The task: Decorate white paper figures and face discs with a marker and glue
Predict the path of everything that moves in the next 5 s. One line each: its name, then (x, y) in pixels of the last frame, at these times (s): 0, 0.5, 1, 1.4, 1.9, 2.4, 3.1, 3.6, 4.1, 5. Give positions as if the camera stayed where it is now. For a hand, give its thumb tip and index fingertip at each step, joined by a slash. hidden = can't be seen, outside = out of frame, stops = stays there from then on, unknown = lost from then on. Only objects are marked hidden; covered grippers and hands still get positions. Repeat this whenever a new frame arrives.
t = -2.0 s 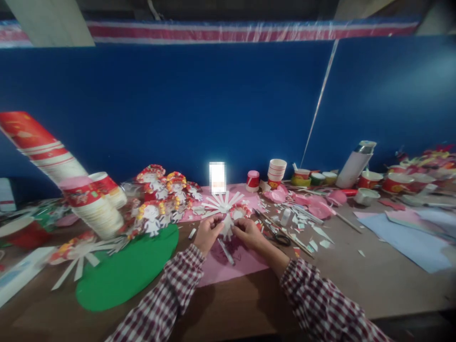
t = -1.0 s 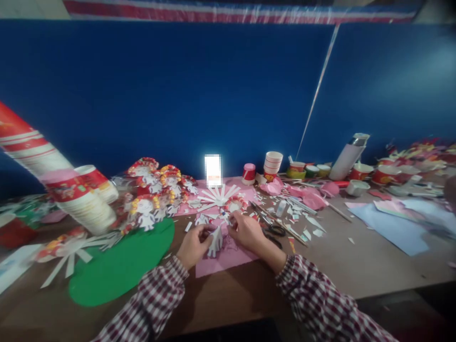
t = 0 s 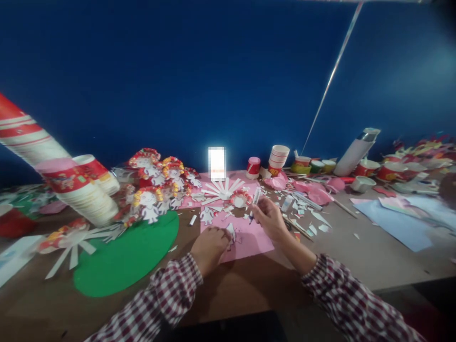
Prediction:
white marker with purple tip: (255, 199) (254, 208) (250, 213) stops
right hand: (251, 205)/(254, 207) (247, 205)/(247, 214) (239, 216)/(242, 219) (240, 217)/(241, 220) (239, 218)/(241, 221) (239, 218)/(241, 221) stops

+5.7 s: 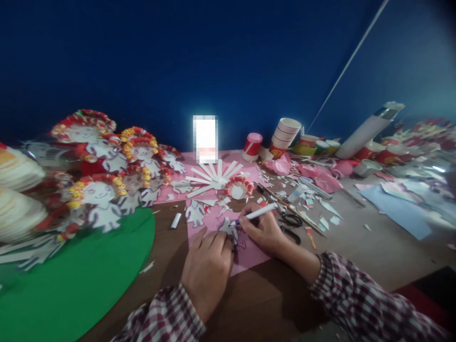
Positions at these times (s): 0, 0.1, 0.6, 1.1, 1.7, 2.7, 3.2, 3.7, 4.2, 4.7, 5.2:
left hand: (228, 249)/(232, 243) (228, 249)/(232, 243) (229, 250)/(232, 244) (230, 249)/(233, 243) (230, 249)/(232, 243) (229, 249)/(232, 243) (228, 250)/(233, 240) (236, 251)/(237, 244) (238, 257)/(235, 245) stops

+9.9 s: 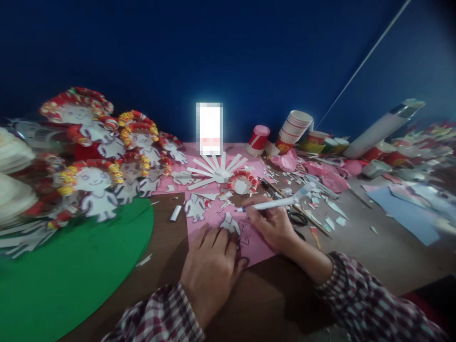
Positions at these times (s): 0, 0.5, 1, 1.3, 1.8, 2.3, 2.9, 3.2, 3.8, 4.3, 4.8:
white marker with purple tip: (266, 205) (257, 208) (252, 210) (252, 210) (254, 209) (253, 209) (254, 209) (255, 208) (263, 202) (282, 198) (279, 190)
left hand: (243, 256)/(238, 237) (244, 257)/(238, 239) (244, 257)/(237, 239) (243, 257)/(237, 239) (244, 257)/(237, 238) (243, 258)/(237, 240) (244, 258)/(237, 238) (244, 258)/(237, 239) (243, 258)/(237, 241) (244, 255)/(237, 239) (212, 218)/(215, 208)
right hand: (248, 209)/(244, 208) (238, 216)/(240, 218) (236, 218)/(238, 218) (235, 218)/(237, 218) (237, 217)/(238, 217) (235, 219)/(238, 220) (237, 219)/(239, 220) (239, 217)/(240, 217) (245, 208)/(248, 212) (262, 193)/(258, 188) (277, 185)/(271, 170)

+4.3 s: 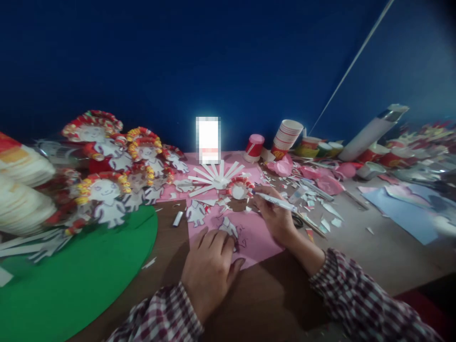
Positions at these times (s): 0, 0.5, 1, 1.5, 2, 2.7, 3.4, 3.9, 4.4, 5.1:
white marker with purple tip: (275, 201) (272, 193) (266, 196) (264, 190) hidden hidden hidden hidden hidden (277, 210)
white face disc with red fringe: (239, 190) (239, 190) (239, 190) (239, 190) (239, 190) (239, 190) (239, 190) (239, 191) (226, 209) (198, 247)
left hand: (241, 257)/(235, 241) (210, 221)/(213, 212) (201, 221)/(203, 215) (200, 219)/(199, 215) (176, 212)/(182, 210) (138, 221)/(171, 229) (163, 212)/(177, 217) (155, 218)/(172, 217) (157, 219)/(170, 219) (191, 244)/(183, 223)
right hand: (256, 198)/(253, 192) (271, 189)/(265, 176) (274, 193)/(264, 178) (271, 193)/(264, 181) (263, 195)/(260, 192) (263, 197)/(259, 194) (260, 192)/(258, 187) (248, 188)/(251, 181) unknown

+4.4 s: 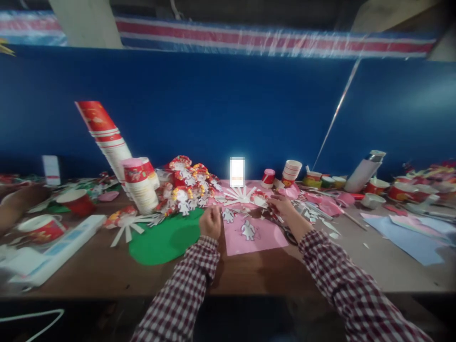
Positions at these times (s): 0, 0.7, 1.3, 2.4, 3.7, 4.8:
white paper figure cutout: (248, 229) (248, 229) (248, 229) (246, 230) (261, 209) (261, 209)
white marker with purple tip: hidden (279, 211) (275, 208) hidden (278, 194) (261, 203)
white face disc with red fringe: (248, 214) (231, 229) (228, 230) (223, 228) (243, 228) (243, 226)
left hand: (215, 207)/(218, 210) (229, 223)/(224, 215) (226, 223)/(221, 216) (219, 222)/(215, 215) (243, 223)/(238, 214) (257, 250)/(253, 233)

